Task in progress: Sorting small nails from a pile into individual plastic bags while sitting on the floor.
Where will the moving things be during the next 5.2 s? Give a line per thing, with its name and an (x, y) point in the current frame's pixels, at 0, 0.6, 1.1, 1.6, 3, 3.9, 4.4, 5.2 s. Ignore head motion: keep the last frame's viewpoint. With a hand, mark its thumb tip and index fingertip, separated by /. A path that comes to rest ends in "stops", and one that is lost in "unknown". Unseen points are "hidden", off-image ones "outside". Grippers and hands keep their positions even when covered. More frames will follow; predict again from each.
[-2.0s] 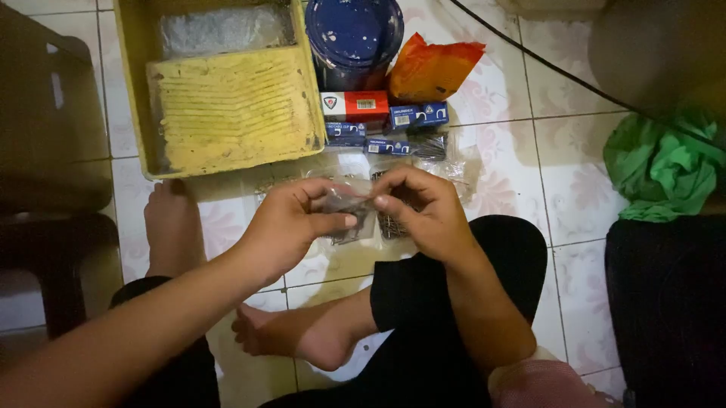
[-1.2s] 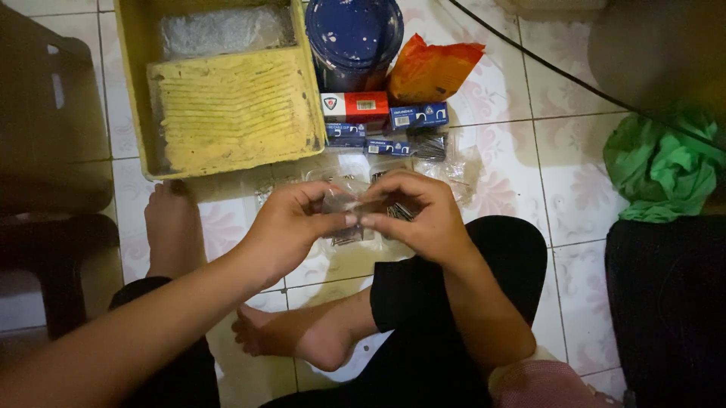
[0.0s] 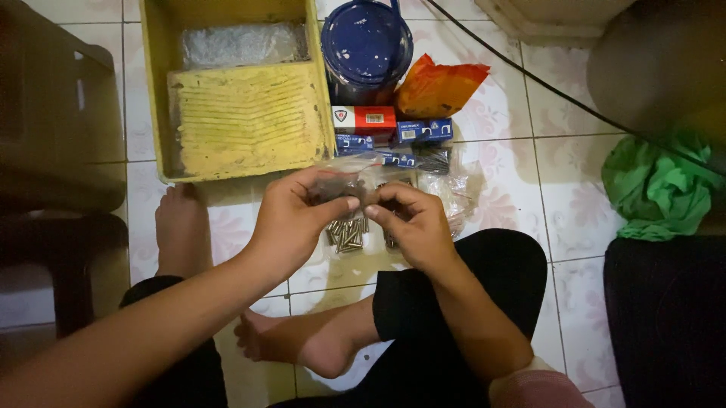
small clear zip bag of nails: (344, 187) (346, 189) (352, 188) (357, 189) (357, 196) (355, 201) (361, 208) (372, 210)
left hand: (360, 210)/(355, 182) (358, 211)/(355, 183) (359, 216)/(355, 182) (364, 218)/(363, 191) (366, 218)/(364, 190) (365, 214)/(365, 188) (369, 222)/(369, 197) (382, 241)/(384, 203)
right hand: (366, 214)/(370, 209) (363, 216)/(367, 213) (362, 217)/(370, 216) (360, 216)/(370, 207) (376, 205)/(382, 187) (361, 245)/(380, 180) (361, 249)/(384, 192) (405, 206)/(401, 204)

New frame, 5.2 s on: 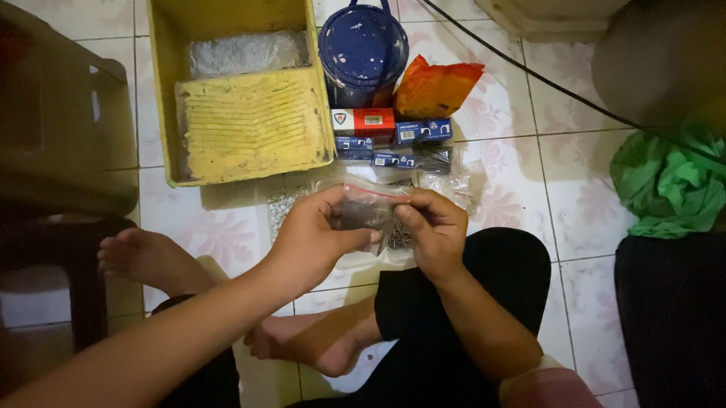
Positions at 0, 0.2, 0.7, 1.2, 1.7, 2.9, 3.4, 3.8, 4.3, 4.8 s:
small clear zip bag of nails: (369, 213) (366, 209) (353, 190) (342, 192) (321, 193) (343, 188) (343, 186) (343, 187) (344, 185) (353, 202)
pinch of small nails: hidden hidden hidden hidden hidden hidden hidden hidden (390, 185) (433, 157)
left hand: (378, 244)/(380, 206) (376, 236)/(374, 201) (365, 219)/(360, 185) (357, 219)/(350, 180) (338, 215)/(331, 185) (354, 211)/(351, 177) (353, 211)/(352, 177) (354, 210)/(351, 175) (355, 209)/(351, 172) (366, 215)/(364, 188)
right hand: (402, 209)/(399, 206) (399, 208)/(398, 194) (366, 226)/(383, 199) (386, 210)/(388, 187) (391, 192)/(396, 190) (390, 191)/(393, 192) (392, 193)/(392, 197) (389, 196)/(391, 193) (395, 197)/(388, 185) (417, 172)/(435, 144)

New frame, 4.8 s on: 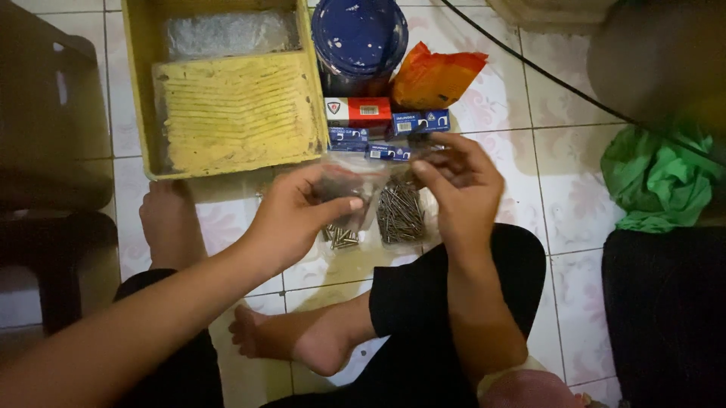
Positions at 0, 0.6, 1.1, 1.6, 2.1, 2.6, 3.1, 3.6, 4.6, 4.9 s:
small clear zip bag of nails: (349, 195) (362, 211) (368, 215) (371, 214) (369, 212) (366, 208) (362, 208) (366, 202) (366, 205) (360, 197)
pinch of small nails: (431, 151) (418, 194) (408, 206) (399, 213) hidden hidden hidden hidden hidden hidden
left hand: (362, 209)/(360, 181) (364, 229)/(376, 209) (372, 235)/(383, 214) (372, 235)/(381, 214) (374, 233)/(382, 210) (371, 225)/(378, 204) (375, 237)/(378, 204) (370, 237)/(378, 199) (363, 234)/(384, 198) (363, 229)/(372, 189)
right hand: (414, 166)/(434, 137) (431, 191)/(471, 172) (417, 202)/(448, 179) (409, 206)/(427, 187) (405, 200)/(415, 188) (391, 212)/(390, 192) (381, 220)/(388, 208) (387, 205)/(405, 169) (413, 195)/(413, 180) (373, 222)/(377, 205)

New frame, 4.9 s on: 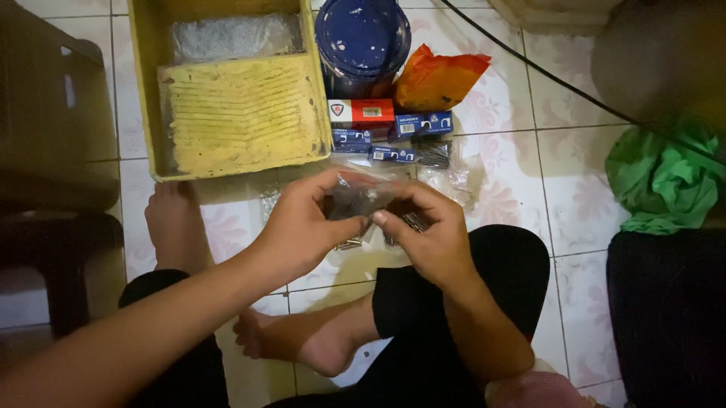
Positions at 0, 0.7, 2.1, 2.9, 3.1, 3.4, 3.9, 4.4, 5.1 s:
small clear zip bag of nails: (361, 198) (364, 192) (354, 189) (354, 192) (353, 193) (352, 195) (338, 185) (339, 186) (342, 193)
left hand: (364, 231)/(372, 190) (367, 220)/(370, 187) (361, 222)/(363, 189) (358, 225)/(362, 190) (359, 223)/(359, 193) (360, 224)/(363, 195) (348, 209)/(347, 179) (351, 212)/(352, 174) (359, 213)/(361, 175)
right hand: (373, 224)/(378, 206) (377, 213)/(381, 210) (368, 226)/(375, 185) (360, 228)/(367, 175) (361, 228)/(368, 175) (361, 228)/(366, 174) (411, 192)/(404, 165) (401, 196)/(405, 186) (406, 188)/(404, 193)

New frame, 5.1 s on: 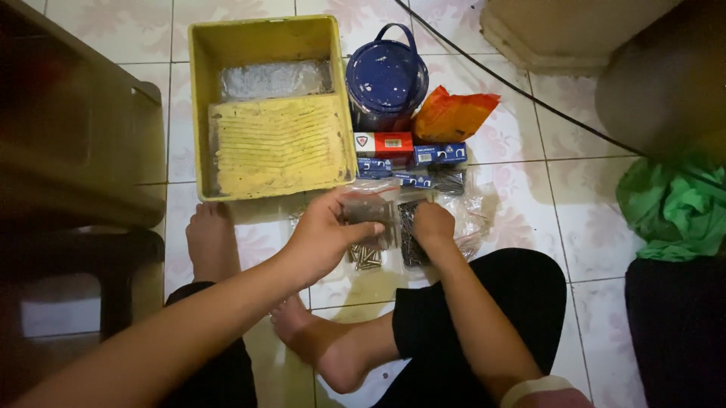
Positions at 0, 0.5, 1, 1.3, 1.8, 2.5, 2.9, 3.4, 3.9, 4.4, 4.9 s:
small clear zip bag of nails: (369, 219) (368, 222) (371, 222) (370, 221) (381, 236) (383, 244) (383, 246) (377, 244) (376, 244) (373, 240) (373, 232)
pinch of small nails: hidden hidden hidden (409, 201) (438, 205) (408, 226) (407, 227) hidden hidden hidden hidden
left hand: (383, 238)/(386, 203) (378, 238)/(384, 211) (380, 239)/(383, 211) (387, 236)/(386, 212) (387, 245)/(391, 230) (389, 259)/(395, 245) (392, 259)/(398, 243) (385, 257)/(394, 239) (387, 248)/(393, 236) (383, 241)/(390, 230) (381, 246)/(389, 226)
right hand: (425, 217)/(424, 222) (423, 221)/(420, 214) (425, 217)/(416, 202) (407, 208)/(409, 188) (441, 206)/(469, 198) (411, 226)/(423, 217) (410, 221)/(420, 211) (400, 222)/(405, 213) (393, 224)/(400, 215) (387, 242)/(389, 218) (383, 252)/(390, 202)

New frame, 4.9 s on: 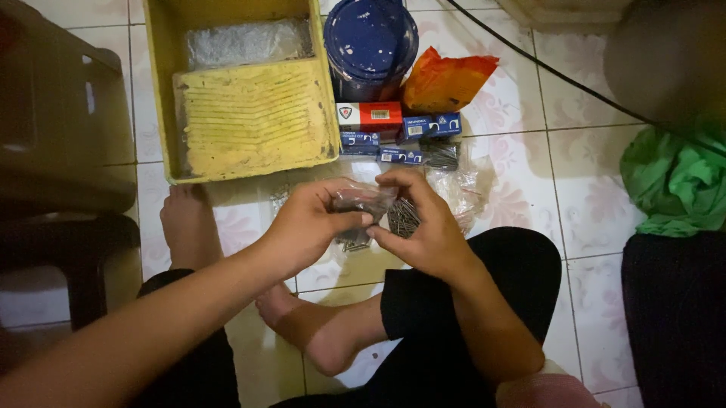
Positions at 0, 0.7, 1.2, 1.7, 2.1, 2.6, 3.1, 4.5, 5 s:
small clear zip bag of nails: (360, 210) (360, 198) (358, 197) (361, 197) (360, 195) (359, 201) (358, 204) (346, 194) (346, 193)
left hand: (368, 225)/(377, 203) (364, 209)/(371, 185) (364, 209)/(371, 190) (368, 210)/(375, 187) (367, 211)/(373, 186) (367, 212)/(378, 185) (364, 211)/(376, 187) (358, 194)/(362, 171) (359, 194)/(362, 170)
right hand: (371, 231)/(378, 177) (368, 223)/(385, 172) (372, 220)/(382, 181) (374, 218)/(383, 177) (371, 218)/(382, 181) (372, 223)/(379, 181) (373, 223)/(381, 184) (390, 189)/(399, 193) (397, 188)/(398, 197)

